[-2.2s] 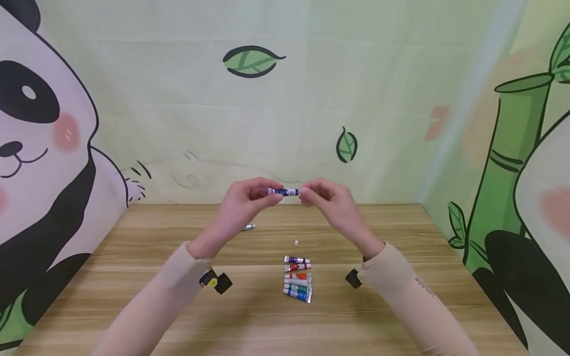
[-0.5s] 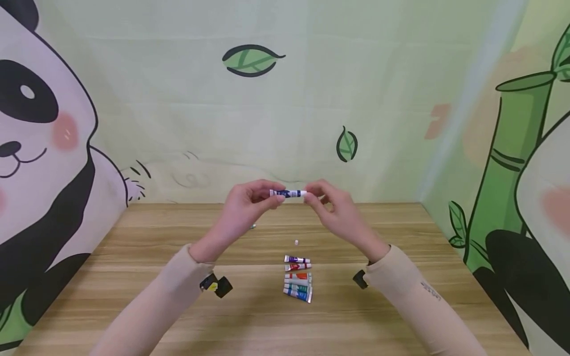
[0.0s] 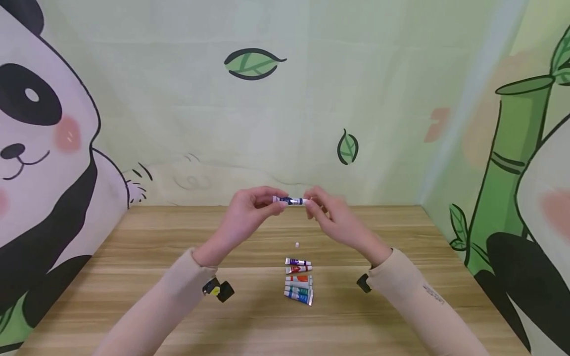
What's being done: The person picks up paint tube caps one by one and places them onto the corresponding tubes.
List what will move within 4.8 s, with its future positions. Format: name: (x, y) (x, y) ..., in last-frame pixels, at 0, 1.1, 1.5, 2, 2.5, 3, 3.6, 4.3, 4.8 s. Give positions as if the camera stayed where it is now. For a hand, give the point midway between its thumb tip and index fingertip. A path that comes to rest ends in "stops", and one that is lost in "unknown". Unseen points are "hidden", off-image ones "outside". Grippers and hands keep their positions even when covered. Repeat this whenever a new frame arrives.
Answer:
dark blue paint tube: (289, 201) (294, 208) (294, 205) (295, 215) (296, 232) (297, 244) (298, 251) stops
white tube cap: (305, 202) (310, 208) (309, 206) (308, 215) (308, 232) (308, 245) (307, 252) stops
left hand: (284, 199) (292, 207) (286, 202) (286, 211) (286, 226) (287, 237) (287, 244) stops
right hand: (299, 204) (305, 210) (303, 207) (304, 214) (304, 230) (304, 240) (304, 247) stops

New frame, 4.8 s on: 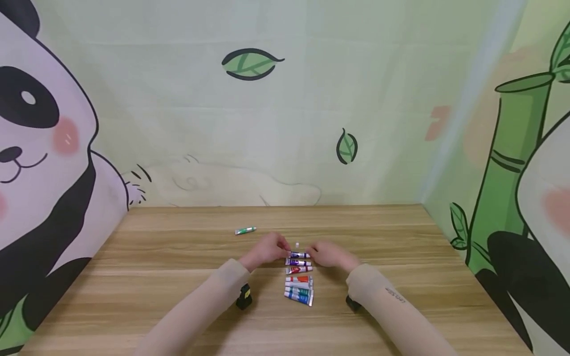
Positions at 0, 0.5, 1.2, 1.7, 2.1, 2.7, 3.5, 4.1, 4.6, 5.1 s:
green paint tube: (245, 230) (245, 230) (245, 230) (245, 230) (247, 229) (252, 230) (251, 230) (247, 220) (237, 185) (234, 154)
left hand: (287, 248) (280, 247) (245, 238) (241, 225) (246, 223) (249, 230) (250, 230) (247, 218) (238, 185) (234, 156)
right hand: (303, 248) (307, 248) (317, 246) (309, 242) (299, 237) (289, 239) (289, 240) (304, 229) (325, 197) (335, 169)

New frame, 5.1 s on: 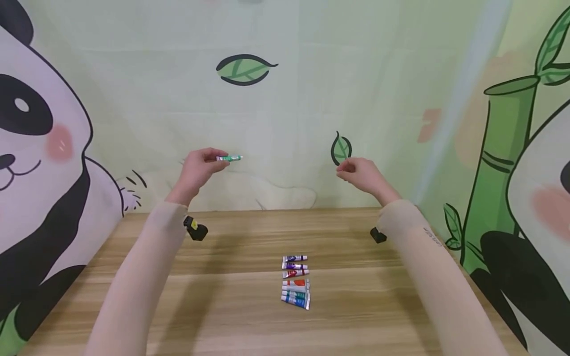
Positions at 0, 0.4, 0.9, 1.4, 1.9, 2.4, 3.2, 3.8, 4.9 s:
green paint tube: (229, 158) (247, 151) (257, 149) (268, 164) (275, 179) (279, 187) (283, 194) (291, 197) (284, 201)
white tube cap: hidden hidden (318, 152) (309, 168) (304, 181) (301, 187) (303, 195) (310, 195) (303, 201)
left hand: (230, 160) (246, 154) (254, 153) (263, 167) (270, 181) (273, 189) (278, 194) (286, 198) (279, 201)
right hand: (330, 172) (321, 160) (313, 154) (306, 171) (300, 185) (298, 190) (299, 195) (305, 194) (299, 201)

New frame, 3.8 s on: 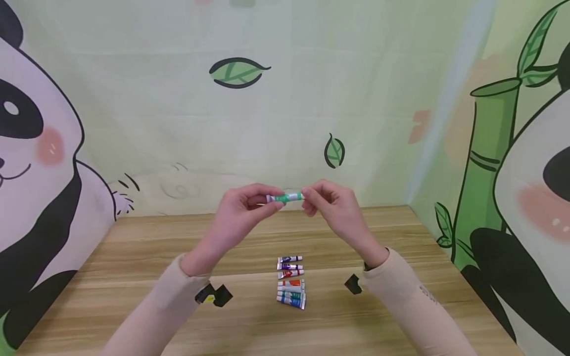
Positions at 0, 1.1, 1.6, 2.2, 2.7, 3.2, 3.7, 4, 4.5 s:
green paint tube: (285, 198) (278, 202) (284, 203) (285, 206) (287, 215) (287, 225) (288, 240) (287, 246) (287, 250)
white tube cap: (304, 196) (297, 202) (300, 202) (302, 205) (301, 213) (300, 225) (298, 240) (297, 246) (297, 250)
left hand: (279, 199) (273, 202) (280, 203) (281, 205) (283, 214) (279, 222) (277, 235) (278, 241) (278, 245)
right hand: (299, 194) (293, 202) (295, 202) (297, 206) (298, 213) (296, 223) (295, 237) (295, 241) (295, 245)

